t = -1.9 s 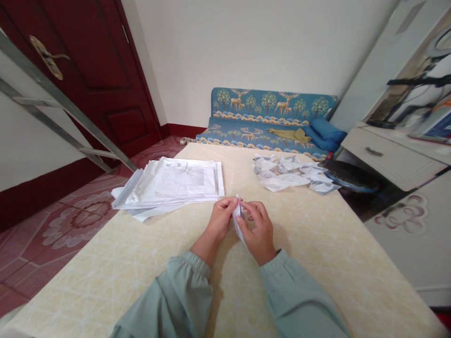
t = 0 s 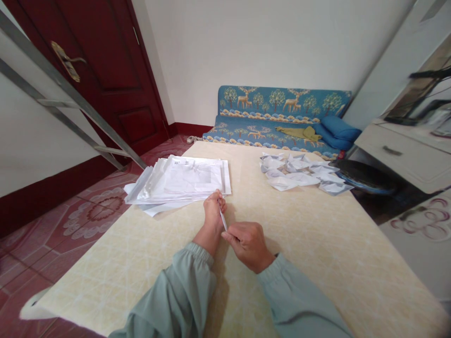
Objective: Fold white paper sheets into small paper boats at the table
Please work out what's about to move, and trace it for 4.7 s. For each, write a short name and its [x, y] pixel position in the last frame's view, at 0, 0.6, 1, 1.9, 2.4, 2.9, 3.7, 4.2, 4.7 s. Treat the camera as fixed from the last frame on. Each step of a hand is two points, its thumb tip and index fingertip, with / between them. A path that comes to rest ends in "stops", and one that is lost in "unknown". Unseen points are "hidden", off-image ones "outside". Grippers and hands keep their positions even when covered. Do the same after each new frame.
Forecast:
folded white paper boat: [223, 218] [223, 220] [229, 207] [229, 216] [249, 198] [246, 201] [249, 207] [249, 207] [248, 213]
left hand: [223, 190]/[220, 198] [222, 186]/[221, 199] [216, 184]/[225, 193] [228, 191]/[226, 204] [238, 192]/[240, 186] [249, 208]/[246, 192] [250, 203]/[245, 191] [241, 207]/[246, 202] [246, 215]/[249, 201]
right hand: [224, 232]/[235, 245] [222, 237]/[233, 249] [243, 226]/[246, 240] [236, 228]/[244, 245] [253, 214]/[254, 223] [250, 211]/[250, 217] [259, 216]/[258, 221] [264, 208]/[262, 210] [258, 210]/[257, 216]

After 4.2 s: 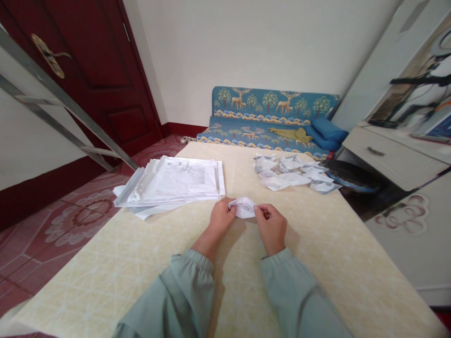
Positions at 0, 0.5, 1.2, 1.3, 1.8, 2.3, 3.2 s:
folded white paper boat: [243, 207] [242, 213] stops
left hand: [235, 207]/[240, 202] [240, 215]/[243, 201] [240, 216]/[238, 191] [242, 218]/[241, 191] [242, 221]/[241, 196] [237, 217]/[246, 198] [232, 197]/[233, 193]
right hand: [257, 207]/[256, 210] [252, 210]/[251, 216] [252, 210]/[253, 215] [253, 214]/[252, 217] [252, 222]/[254, 227] [252, 219]/[255, 227] [242, 234]/[243, 232]

